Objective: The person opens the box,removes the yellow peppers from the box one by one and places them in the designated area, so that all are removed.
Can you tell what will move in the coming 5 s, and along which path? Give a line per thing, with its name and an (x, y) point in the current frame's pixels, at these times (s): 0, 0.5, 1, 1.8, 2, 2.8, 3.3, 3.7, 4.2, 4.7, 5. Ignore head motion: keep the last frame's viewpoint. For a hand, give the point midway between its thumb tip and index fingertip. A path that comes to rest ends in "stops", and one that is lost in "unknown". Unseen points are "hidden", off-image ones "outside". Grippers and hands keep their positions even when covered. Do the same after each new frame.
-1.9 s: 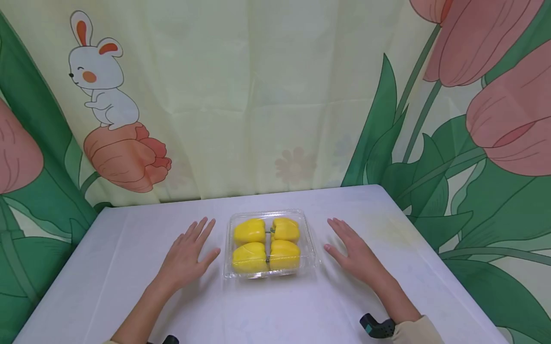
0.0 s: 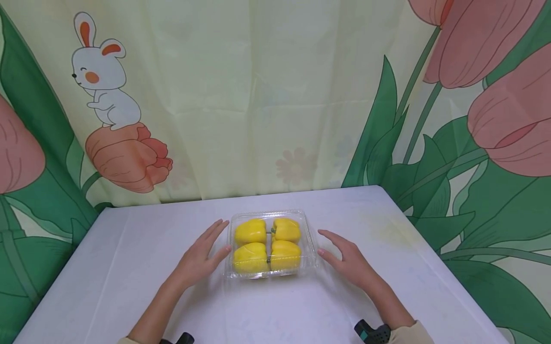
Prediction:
right hand: (321, 242) (321, 244) (320, 245) (319, 251) (318, 252) (318, 253) stops

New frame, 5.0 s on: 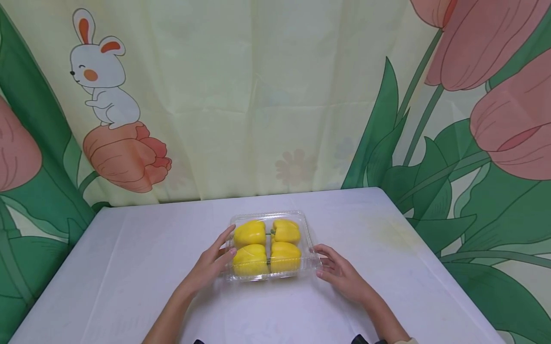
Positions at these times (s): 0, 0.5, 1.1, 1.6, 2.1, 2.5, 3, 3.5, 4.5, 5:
left hand: (238, 239) (239, 240) (239, 240) (239, 240) (238, 239) (239, 239) (237, 238) (233, 240) (229, 249) (230, 254)
right hand: (316, 259) (316, 260) (315, 259) (315, 259) (314, 260) (318, 261) (320, 259) (322, 254) (323, 243) (321, 240)

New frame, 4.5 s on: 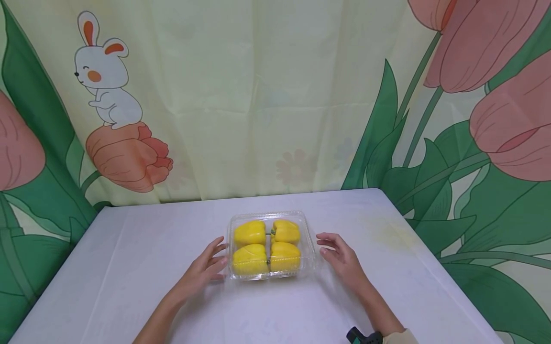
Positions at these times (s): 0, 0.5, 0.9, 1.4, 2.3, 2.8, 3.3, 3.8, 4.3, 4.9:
left hand: (229, 248) (230, 253) (229, 257) (230, 262) (231, 265) (230, 264) (230, 264) (231, 267) (231, 269) (232, 273)
right hand: (323, 243) (321, 240) (318, 240) (314, 239) (303, 243) (301, 248) (301, 248) unknown

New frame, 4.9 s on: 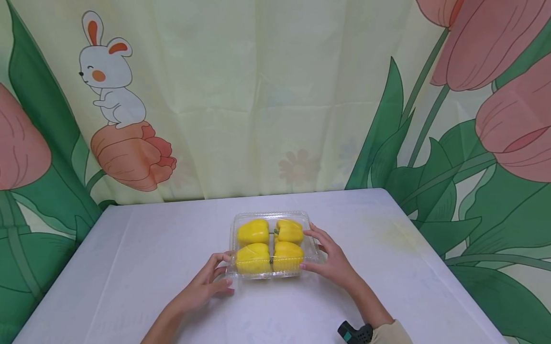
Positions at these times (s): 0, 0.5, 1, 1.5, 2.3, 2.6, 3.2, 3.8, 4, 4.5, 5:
left hand: (234, 273) (233, 276) (232, 271) (233, 274) (231, 277) (238, 273) (238, 273) (237, 274) (236, 274) (234, 270) (235, 256)

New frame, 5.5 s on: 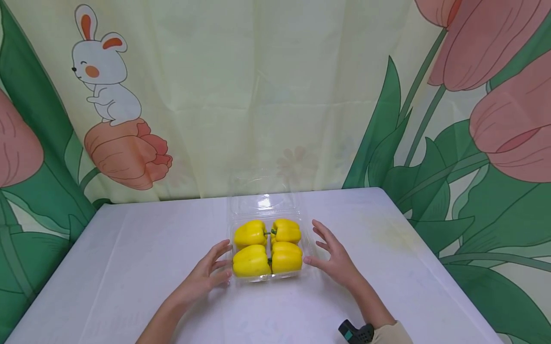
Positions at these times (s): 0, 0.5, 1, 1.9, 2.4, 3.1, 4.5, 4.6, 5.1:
left hand: (235, 257) (235, 261) (234, 263) (232, 249) (234, 245) (235, 242) stops

